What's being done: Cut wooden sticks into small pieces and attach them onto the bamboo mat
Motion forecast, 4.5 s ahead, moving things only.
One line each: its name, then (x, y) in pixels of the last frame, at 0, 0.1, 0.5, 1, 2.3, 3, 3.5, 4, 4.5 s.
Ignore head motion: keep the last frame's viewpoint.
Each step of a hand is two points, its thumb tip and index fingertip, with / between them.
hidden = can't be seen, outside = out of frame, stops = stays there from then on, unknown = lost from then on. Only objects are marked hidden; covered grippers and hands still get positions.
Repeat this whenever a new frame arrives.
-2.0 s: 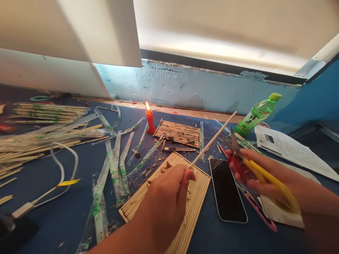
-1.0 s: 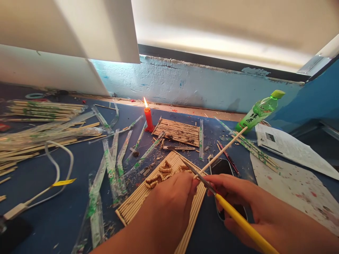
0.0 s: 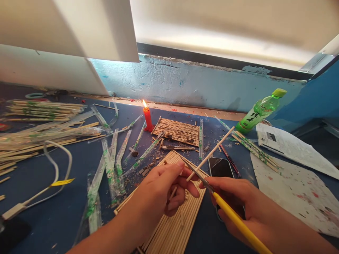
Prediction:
left hand: (185, 164)/(197, 182) (188, 168)/(197, 185) (197, 171)/(194, 195) (196, 176)/(192, 198) (200, 176)/(195, 190) (193, 188)/(196, 201) (201, 172)/(196, 186) (205, 180)/(200, 195) (199, 183)/(198, 191)
right hand: (221, 223)/(200, 187) (221, 221)/(200, 185) (216, 222)/(198, 182) (216, 219)/(209, 221) (219, 220)/(214, 224) (222, 218)/(213, 219) (215, 216)/(206, 212) (213, 223)/(203, 211) (213, 223)/(208, 217)

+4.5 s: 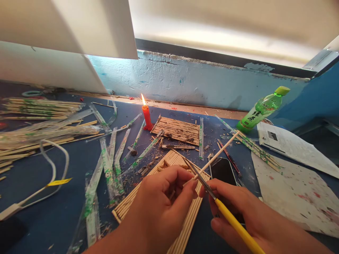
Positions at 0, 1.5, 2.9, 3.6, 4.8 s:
scissors with red and yellow handles: (222, 207) (244, 160) (256, 162) stops
long wooden stick: (215, 157) (199, 142) (263, 165) (224, 174) (226, 171)
left hand: (199, 184)/(198, 192) (195, 167)/(191, 181) (201, 180)/(210, 203) (209, 186)/(211, 223) (211, 187)/(212, 221)
right hand: (214, 225)/(208, 219) (236, 162)/(236, 149) (237, 171)/(232, 175) (213, 180)/(210, 189) (213, 180)/(209, 188)

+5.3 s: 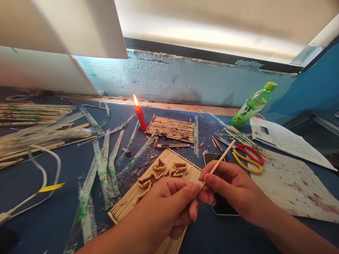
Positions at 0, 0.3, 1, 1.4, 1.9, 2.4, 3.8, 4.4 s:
scissors with red and yellow handles: (244, 155) (244, 155) (237, 154) (240, 155) (245, 154) (245, 154) (245, 154) (242, 148)
long wooden stick: (217, 165) (216, 167) (211, 155) (199, 151) (217, 165) (220, 158) (213, 159) (205, 145)
left hand: (203, 183)/(206, 211) (201, 181)/(207, 211) (194, 177)/(200, 188) (195, 178)/(200, 189) (198, 188)/(198, 208) (187, 184)/(191, 191) (199, 185)/(203, 203) (185, 173)/(190, 182)
right hand: (203, 175)/(201, 183) (204, 176)/(201, 183) (238, 156)/(236, 148) (233, 149)/(233, 147) (196, 185)/(196, 184) (201, 175)/(202, 177) (229, 148)/(225, 146) (237, 153)/(234, 138)

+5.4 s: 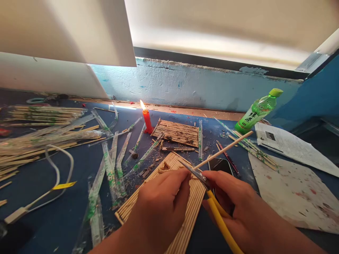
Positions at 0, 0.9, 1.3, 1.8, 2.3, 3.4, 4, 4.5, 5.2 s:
scissors with red and yellow handles: (215, 201) (216, 202) (217, 203) (219, 201) (216, 203) (217, 202) (241, 157) (251, 157) (251, 157)
long wooden stick: (222, 150) (212, 153) (211, 155) (213, 151) (214, 154) (210, 152) (211, 155) (231, 174) (267, 217)
left hand: (184, 179)/(193, 183) (199, 172)/(197, 182) (202, 177)/(198, 184) (194, 167)/(197, 176) (199, 174)/(197, 183) (199, 174)/(196, 182) (195, 171)/(192, 181) (201, 190)/(201, 205) (196, 179)/(194, 207)
right hand: (208, 209)/(197, 180) (205, 209)/(199, 202) (206, 211)/(194, 200) (205, 207)/(206, 204) (205, 209)/(204, 203) (206, 212)/(204, 205) (241, 154)/(241, 146) (222, 179)/(212, 180) (225, 203)/(216, 198)

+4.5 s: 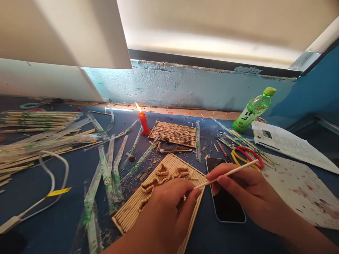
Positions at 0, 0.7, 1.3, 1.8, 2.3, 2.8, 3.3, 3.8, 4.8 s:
long wooden stick: (226, 174) (261, 217) (221, 167) (218, 170) (193, 170) (192, 172) (176, 168) (162, 159) (165, 160)
left hand: (198, 191)/(198, 206) (192, 181)/(191, 208) (193, 191)/(202, 201) (197, 200)/(200, 190) (204, 193)/(198, 197) (205, 195)/(199, 202) (199, 179)/(191, 185) (183, 166)/(181, 168) (184, 167)/(183, 170)
right hand: (218, 179)/(207, 180) (220, 204)/(210, 199) (210, 177)/(209, 176) (208, 182)/(207, 183) (222, 161)/(217, 158) (225, 158)/(220, 155) (239, 156)/(236, 150) (225, 159)/(218, 154) (184, 227)/(182, 225)

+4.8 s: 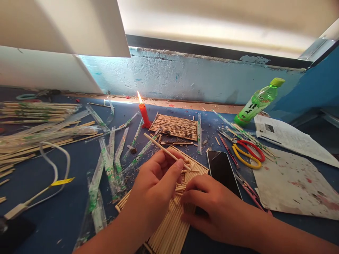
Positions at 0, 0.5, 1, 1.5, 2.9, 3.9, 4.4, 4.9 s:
scissors with red and yellow handles: (245, 151) (245, 151) (245, 151) (245, 151) (242, 149) (248, 150) (222, 187) (222, 188)
long wooden stick: (167, 152) (182, 157) (189, 159) (189, 161) (186, 157) (187, 153) (193, 156) (196, 160)
left hand: (187, 159)/(185, 162) (201, 172)/(202, 175) (212, 182)/(207, 183) (211, 186)/(203, 184) (206, 180)/(194, 172) (199, 179)/(185, 155) (199, 184)/(173, 144) (191, 190)/(172, 144)
right hand: (185, 215)/(184, 214) (202, 182)/(202, 178) (198, 185)/(197, 182) (198, 189)/(195, 182) (244, 147)/(242, 139) (236, 155)/(229, 136) (239, 196)/(205, 169) (240, 200)/(205, 169)

